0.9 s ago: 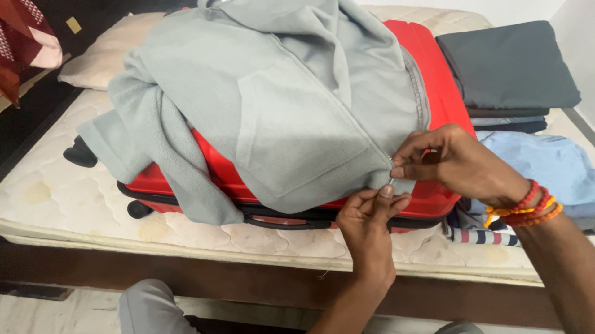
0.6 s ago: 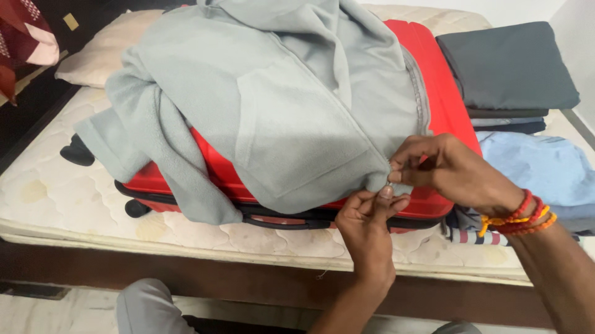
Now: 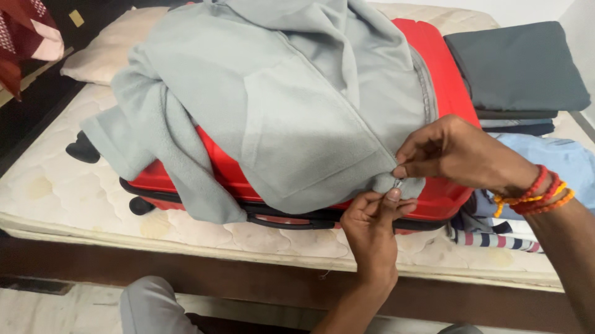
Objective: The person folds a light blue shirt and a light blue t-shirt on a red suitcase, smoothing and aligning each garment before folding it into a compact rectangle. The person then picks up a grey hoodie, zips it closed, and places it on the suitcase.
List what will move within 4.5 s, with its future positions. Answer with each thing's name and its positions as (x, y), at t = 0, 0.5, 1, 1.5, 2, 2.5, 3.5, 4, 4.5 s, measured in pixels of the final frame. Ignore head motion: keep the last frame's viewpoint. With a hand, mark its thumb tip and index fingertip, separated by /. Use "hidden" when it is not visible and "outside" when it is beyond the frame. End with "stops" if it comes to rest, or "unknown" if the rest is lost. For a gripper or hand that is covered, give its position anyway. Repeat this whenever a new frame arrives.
left hand: (394, 190)/(396, 197) (388, 191)/(390, 199) (389, 190)/(392, 197) (384, 193)/(385, 199) (381, 190)/(387, 194) (373, 188)/(383, 198) (380, 187)/(381, 200) (397, 180)/(403, 191) (383, 186)/(384, 201)
right hand: (402, 172)/(396, 169) (395, 182)/(395, 185) (397, 176)/(399, 171) (393, 181)/(392, 185) (392, 186)/(388, 173) (401, 197)/(394, 184) (401, 187)/(397, 175) (413, 163)/(412, 155) (392, 107)/(392, 100)

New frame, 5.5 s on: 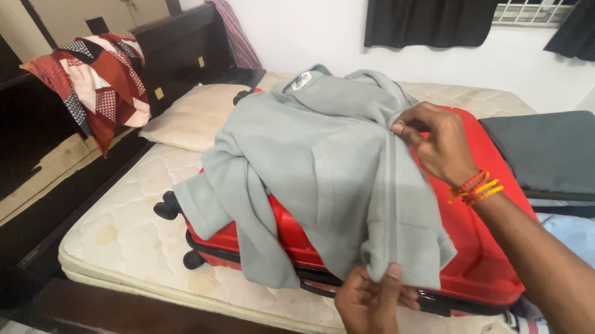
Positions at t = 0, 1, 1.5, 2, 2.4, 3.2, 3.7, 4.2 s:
grey zip-up hoodie: (332, 160) (329, 178) (330, 179) (334, 184) (327, 184) (324, 192) stops
left hand: (395, 267)/(394, 280) (397, 161)/(376, 157) (385, 163)/(370, 159) (398, 193)/(381, 187) (381, 143)/(367, 138) (371, 156)/(358, 157) (373, 152)/(354, 156) (371, 165)/(353, 169)
right hand: (395, 128)/(399, 124) (378, 124)/(382, 122) (376, 128)/(380, 125) (374, 111)/(376, 107) (370, 117)/(366, 112) (362, 126)/(363, 125) (356, 123)/(355, 122) (360, 123)/(362, 116)

